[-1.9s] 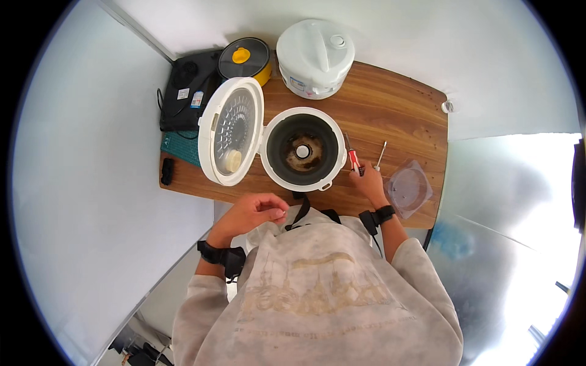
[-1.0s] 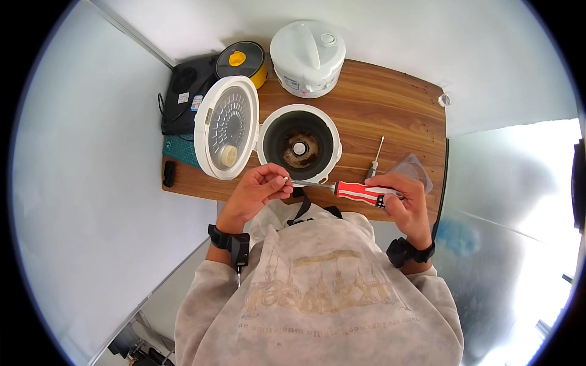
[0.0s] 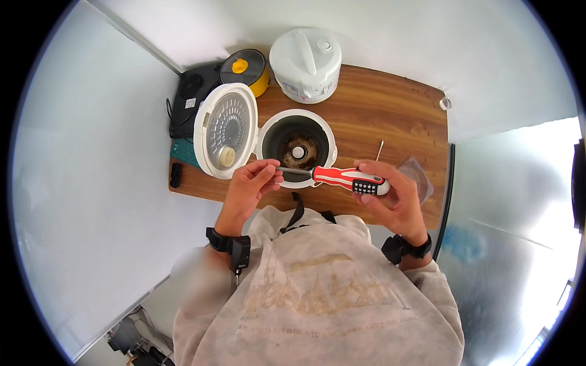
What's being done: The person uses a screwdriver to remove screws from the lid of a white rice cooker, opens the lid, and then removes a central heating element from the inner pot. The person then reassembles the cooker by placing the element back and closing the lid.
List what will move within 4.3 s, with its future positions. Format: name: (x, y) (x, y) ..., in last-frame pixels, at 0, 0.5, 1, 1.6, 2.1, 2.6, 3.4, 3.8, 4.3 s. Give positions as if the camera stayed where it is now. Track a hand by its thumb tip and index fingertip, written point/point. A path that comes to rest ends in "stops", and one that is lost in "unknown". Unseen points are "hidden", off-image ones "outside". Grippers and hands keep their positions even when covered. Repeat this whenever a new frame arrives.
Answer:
screwdriver with stars-and-stripes handle: (339, 178) (336, 168) (338, 171) (322, 177) (293, 169) (296, 173) (292, 172) (291, 172) (284, 169)
small metal screw: (277, 168) (285, 171) (289, 171) (274, 168) (272, 170) (279, 169) hidden hidden hidden
left hand: (270, 165)/(278, 162) (279, 172)/(285, 169) (284, 170)/(289, 168) (282, 181)/(289, 168) (277, 183)/(282, 166) (274, 179)/(279, 173) stops
right hand: (364, 194)/(362, 166) (361, 177)/(359, 152) (359, 185)/(360, 155) (338, 191)/(348, 163) (303, 177)/(305, 158) (305, 184)/(302, 169) (304, 188)/(292, 170) (303, 190)/(291, 171) (296, 184)/(284, 164)

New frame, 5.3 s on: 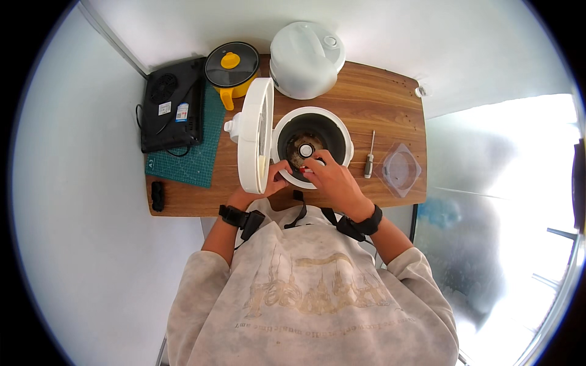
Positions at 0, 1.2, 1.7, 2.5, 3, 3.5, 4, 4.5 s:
left hand: (288, 183)/(289, 173) (305, 177)/(305, 164) (310, 178)/(309, 161) stops
right hand: (310, 175)/(308, 164) (307, 157)/(327, 170) (311, 173)/(318, 160) (308, 178)/(314, 163) (303, 175)/(318, 169) (307, 177)/(310, 162) (304, 172)/(317, 161) (302, 172)/(320, 166)

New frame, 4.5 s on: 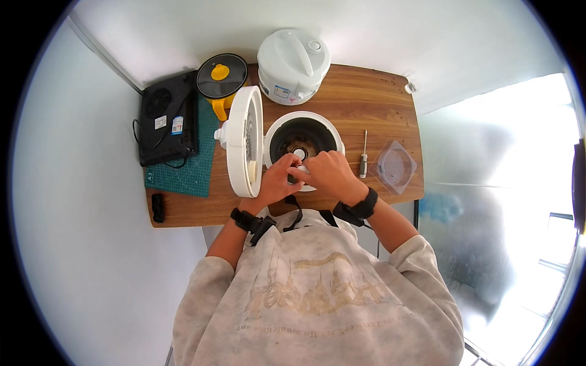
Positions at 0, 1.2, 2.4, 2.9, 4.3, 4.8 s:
left hand: (300, 182)/(300, 163) (300, 179)/(298, 161) (297, 182)/(296, 167) (298, 183)/(296, 166) (306, 192)/(299, 163) (307, 193)/(298, 163)
right hand: (295, 175)/(312, 168) (291, 176)/(304, 166) (301, 180)/(304, 163) (295, 178)/(304, 167) (303, 179)/(304, 170) (305, 183)/(308, 177)

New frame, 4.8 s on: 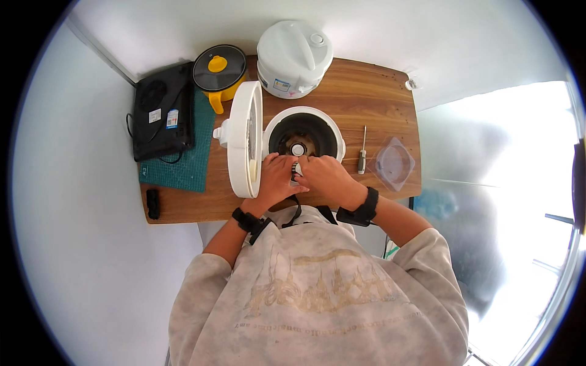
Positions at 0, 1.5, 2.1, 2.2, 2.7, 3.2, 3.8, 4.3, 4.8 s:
screwdriver with stars-and-stripes handle: (296, 170) (293, 169) (294, 169) (294, 170) (292, 171) (293, 171) (290, 170) (356, 123) (346, 133)
left hand: (306, 190)/(297, 159) (294, 190)/(290, 172) (292, 190)/(285, 177) (292, 191)/(285, 178) (291, 191)/(286, 176) (292, 189)/(287, 176) (283, 186)/(282, 172) (261, 195)/(262, 189) (198, 185)/(194, 172)
right hand: (304, 180)/(308, 174) (300, 176)/(302, 170) (293, 176)/(302, 170) (292, 176)/(302, 170) (291, 176)/(302, 171) (292, 177)/(302, 171) (288, 175)/(295, 166) (365, 132)/(362, 120) (351, 141)/(350, 135)

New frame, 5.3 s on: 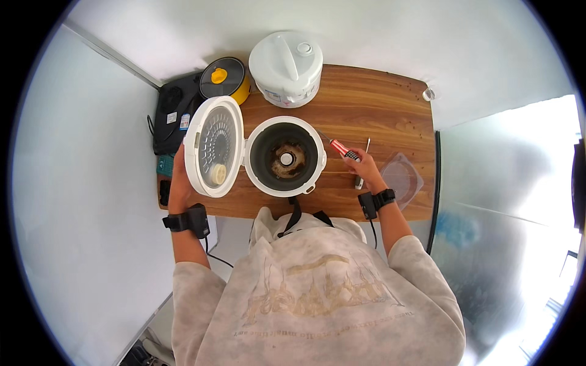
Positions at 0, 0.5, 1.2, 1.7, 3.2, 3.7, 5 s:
screwdriver with stars-and-stripes handle: (341, 148) (339, 153) (333, 161) (333, 160) (328, 154) stops
left hand: (204, 157)/(197, 136) (273, 165)/(272, 150) (308, 155)/(290, 150) (309, 155)/(290, 150) (311, 153)/(293, 150) (305, 149)/(292, 151) (305, 147)/(290, 145)
right hand: (345, 158)/(346, 151) (343, 163)/(346, 154) (336, 175)/(341, 162) stops

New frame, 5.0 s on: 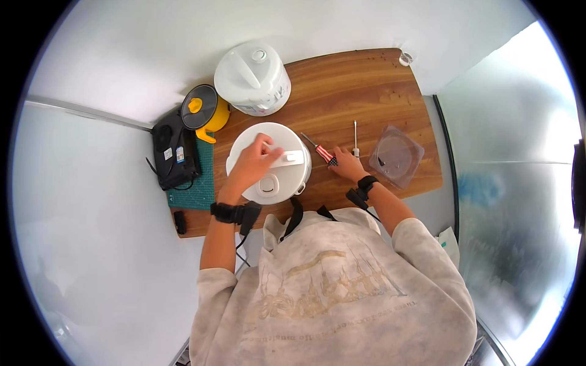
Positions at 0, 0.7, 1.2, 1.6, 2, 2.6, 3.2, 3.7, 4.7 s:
white rice cooker with pink flowers and hinged lid: (269, 163) (264, 164) (255, 179) (261, 182) (263, 180) (272, 184) (253, 187) stops
left hand: (284, 149)/(272, 151) (226, 158)/(241, 158) (218, 178)/(229, 178) (239, 192)/(233, 178) (253, 187)/(241, 174) (265, 181)/(251, 172) (238, 177)/(243, 177) (209, 199)/(204, 199) (226, 199)/(233, 201)
right hand: (330, 167)/(332, 151) (304, 183)/(304, 143) (303, 165)/(298, 147) (303, 153)/(296, 147) (302, 145)/(295, 139) (303, 153)/(298, 151) (325, 160)/(324, 147) (341, 155)/(339, 143) (303, 164)/(313, 159)

